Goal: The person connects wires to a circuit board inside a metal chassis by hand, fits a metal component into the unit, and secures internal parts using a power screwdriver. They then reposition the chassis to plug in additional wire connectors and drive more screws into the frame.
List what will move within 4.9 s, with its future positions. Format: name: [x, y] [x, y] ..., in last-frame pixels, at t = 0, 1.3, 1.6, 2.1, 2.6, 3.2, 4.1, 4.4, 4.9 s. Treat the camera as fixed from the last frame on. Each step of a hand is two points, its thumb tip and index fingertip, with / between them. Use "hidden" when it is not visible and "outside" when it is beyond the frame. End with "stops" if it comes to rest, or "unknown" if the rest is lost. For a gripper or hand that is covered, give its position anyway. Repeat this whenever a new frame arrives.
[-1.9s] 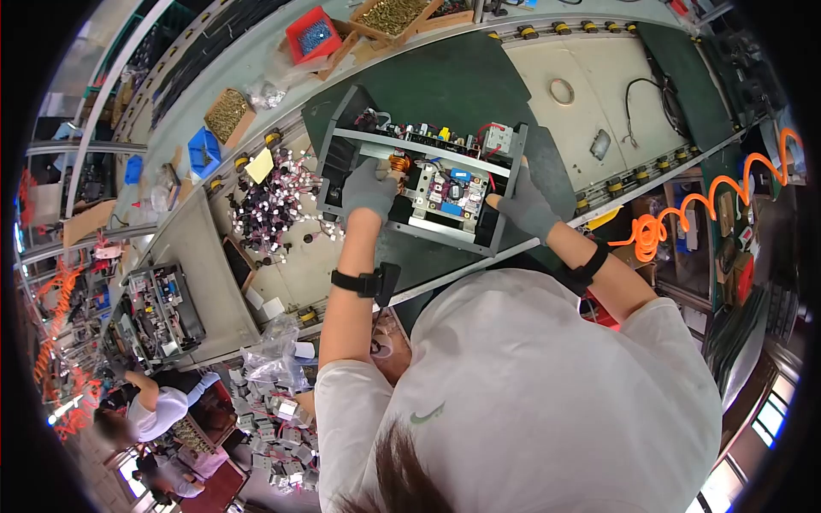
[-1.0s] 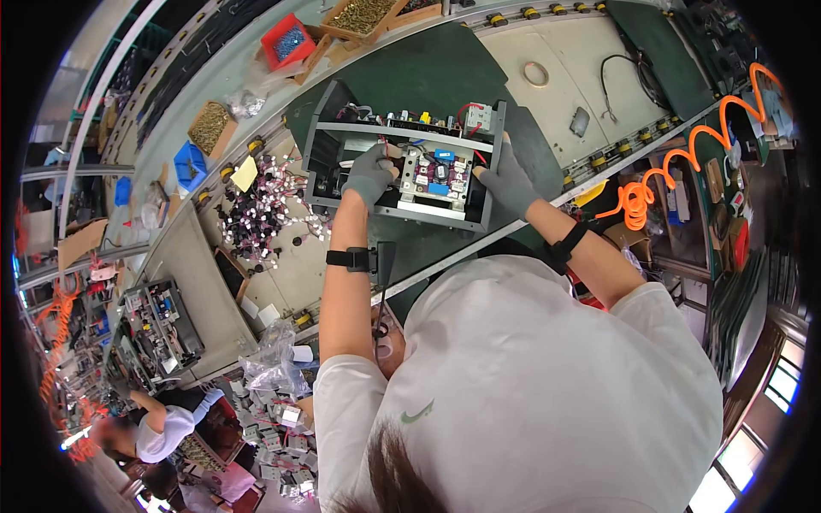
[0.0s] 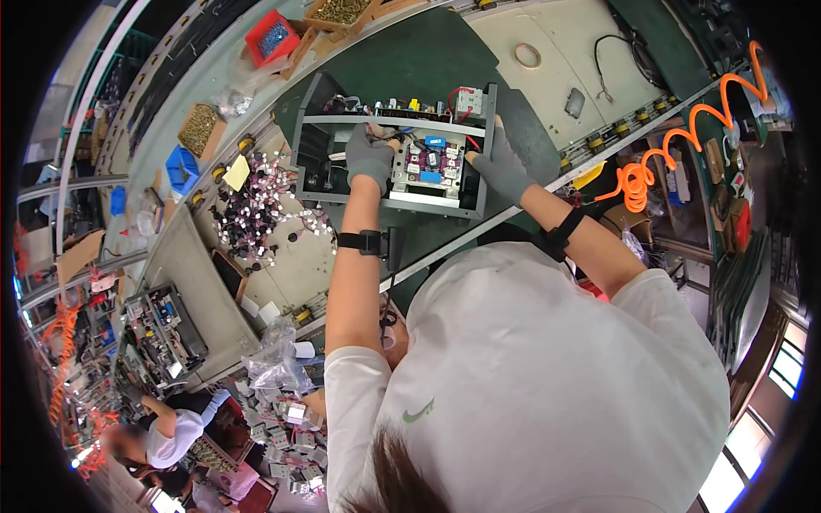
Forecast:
red power screwdriver with orange coiled hose: hidden hidden hidden [571, 199] [595, 191] [546, 178] [540, 193] [526, 179] [537, 154]
left hand: [397, 140]/[384, 131] [392, 134]/[380, 131] [361, 151]/[357, 138] [319, 255]/[311, 244] [334, 291]/[327, 283] [334, 292]/[329, 286] [342, 234]/[342, 227] [342, 237]/[342, 231] [340, 238]/[334, 234]

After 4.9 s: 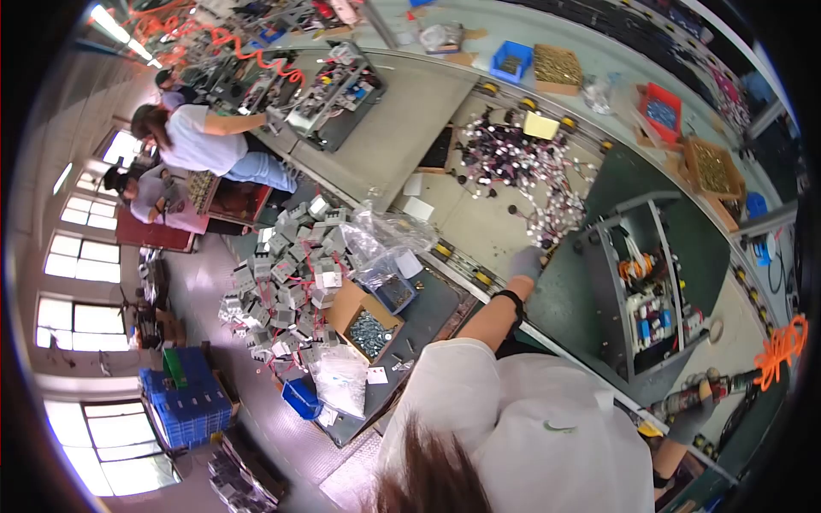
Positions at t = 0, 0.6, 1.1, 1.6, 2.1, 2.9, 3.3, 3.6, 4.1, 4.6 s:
red power screwdriver with orange coiled hose: [693, 396] [744, 364] [738, 360] [736, 364] [734, 363] [732, 365] [729, 372] [729, 371] [729, 362] [729, 353]
left hand: [538, 260]/[537, 251] [637, 306]/[634, 312] [658, 312]/[650, 325] [660, 317]/[653, 323] [658, 318]/[659, 322] [629, 281]/[640, 272] [631, 274]/[637, 264] [639, 250]/[641, 243] [640, 248]/[639, 244] [644, 282]/[651, 283]
right hand: [704, 385]/[709, 368] [746, 367]/[756, 342] [747, 366]/[756, 342] [742, 369]/[752, 346] [743, 369]/[752, 347] [740, 368]/[750, 346] [739, 374]/[745, 356] [738, 372]/[740, 357] [738, 359]/[746, 344] [741, 352]/[745, 337]

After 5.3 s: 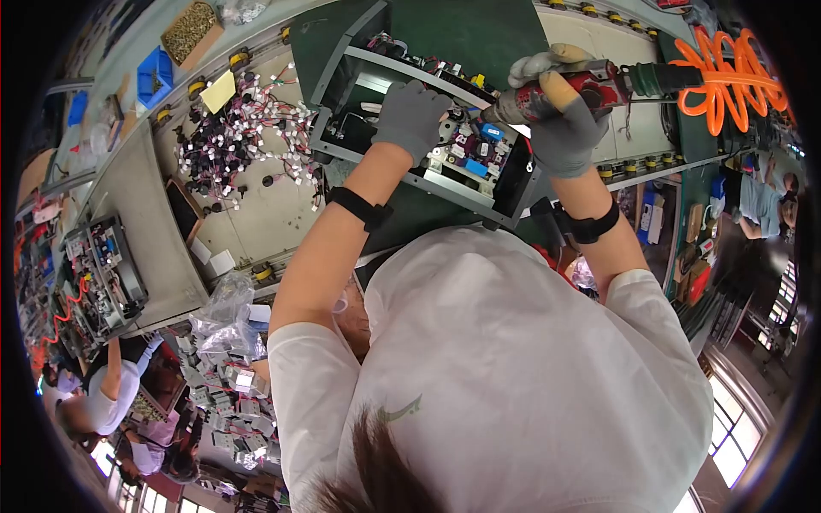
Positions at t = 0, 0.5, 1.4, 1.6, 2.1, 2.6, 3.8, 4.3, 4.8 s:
open metal chassis with circuit boards: [428, 121] [428, 121] [428, 121] [428, 121] [428, 121] [428, 121] [453, 118] [534, 111] [555, 104]
red power screwdriver with orange coiled hose: [571, 95] [540, 87] [527, 91] [523, 91] [530, 89] [613, 169] [568, 168] [627, 156] [629, 168]
dark green work pallet: [423, 109] [423, 109] [423, 109] [423, 109] [423, 109] [423, 109] [447, 104] [510, 88] [526, 84]
left hand: [435, 113]/[443, 107] [438, 114]/[443, 107] [441, 114]/[441, 106] [440, 113]/[441, 104] [431, 111]/[437, 101] [434, 97]/[417, 97] [436, 181]/[447, 172] [527, 166]/[539, 143] [381, 42]/[369, 28]
right hand: [553, 82]/[555, 52] [507, 82]/[516, 56] [484, 88]/[500, 60] [481, 86]/[497, 62] [496, 84]/[514, 53] [585, 156]/[608, 127] [545, 171]/[566, 152] [609, 155]/[619, 144] [612, 166]/[622, 161]

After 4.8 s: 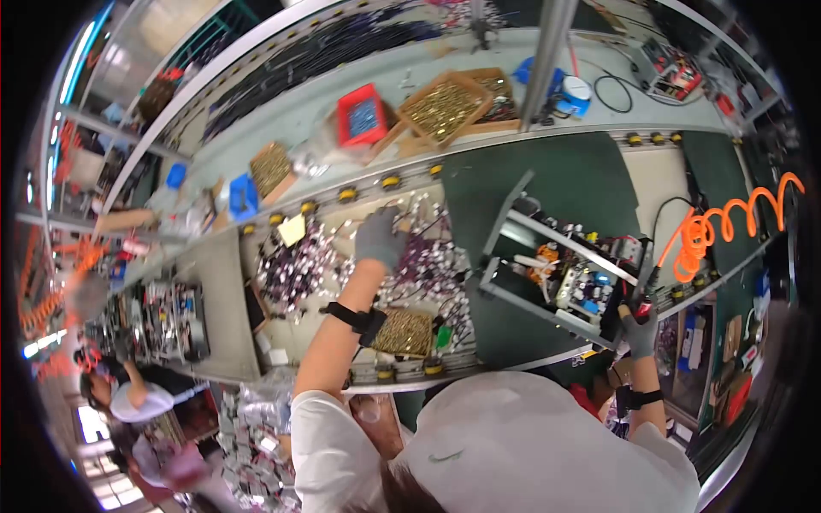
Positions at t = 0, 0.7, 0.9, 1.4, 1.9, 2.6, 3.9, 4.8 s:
red power screwdriver with orange coiled hose: [641, 310] [644, 318] [644, 315] [644, 320] [637, 309] [625, 300] [665, 400] [651, 412]
left hand: [409, 225]/[402, 211] [447, 127]/[437, 120] [444, 128]/[439, 126] [429, 120]/[425, 114] [412, 129]/[414, 129] [437, 263]/[445, 275] [545, 358]/[545, 358] [546, 364]/[551, 361]
right hand: [624, 312]/[636, 304] [623, 316]/[634, 303] [618, 310]/[629, 296] [623, 321]/[636, 307] [619, 311]/[631, 296] [610, 316]/[627, 294] [694, 392]/[698, 362] [671, 415]/[689, 383]

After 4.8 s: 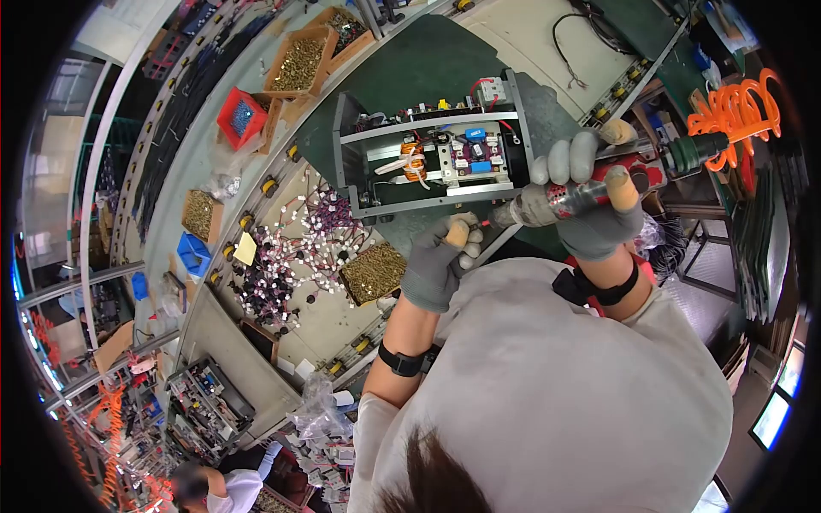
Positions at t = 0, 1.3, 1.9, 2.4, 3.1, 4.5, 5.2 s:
red power screwdriver with orange coiled hose: [588, 192] [588, 148] [529, 123] [501, 113] [486, 123] hidden [585, 146]
left hand: [458, 219]/[473, 215] [434, 187]/[433, 181] [419, 176]/[421, 173] [419, 174]/[420, 171] [422, 176]/[423, 170] [422, 179]/[413, 170] [447, 196]/[448, 178]
right hand: [620, 182]/[610, 131] [608, 122]/[592, 121] [533, 98]/[528, 80] [491, 101]/[492, 80] [459, 120]/[466, 95] [414, 179]/[408, 158] [584, 127]/[585, 101]

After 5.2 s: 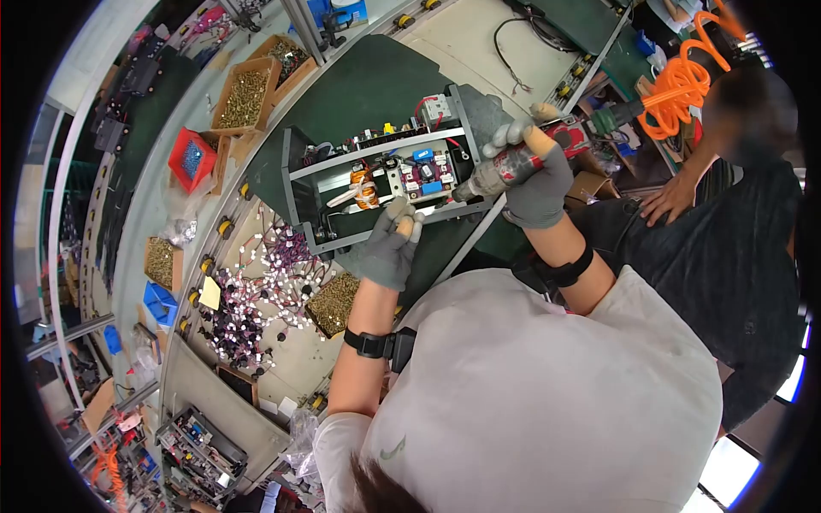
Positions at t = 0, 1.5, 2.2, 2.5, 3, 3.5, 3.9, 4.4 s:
red power screwdriver with orange coiled hose: [536, 155] [511, 167] [501, 164] [522, 160] [597, 139] [564, 125] [543, 123] [517, 137]
left hand: [403, 220]/[401, 201] [419, 223]/[424, 218] [413, 234]/[422, 226] [417, 220]/[439, 219] [451, 170]/[448, 178] [454, 150]/[449, 159] [445, 157]/[444, 164] [440, 151]/[433, 139]
right hand: [534, 137]/[533, 110] [514, 142]/[509, 122] [497, 153]/[494, 126] [527, 144]/[519, 119] [608, 129]/[603, 106] [562, 118]/[565, 99] [531, 118]/[535, 95] [495, 138]/[505, 115]

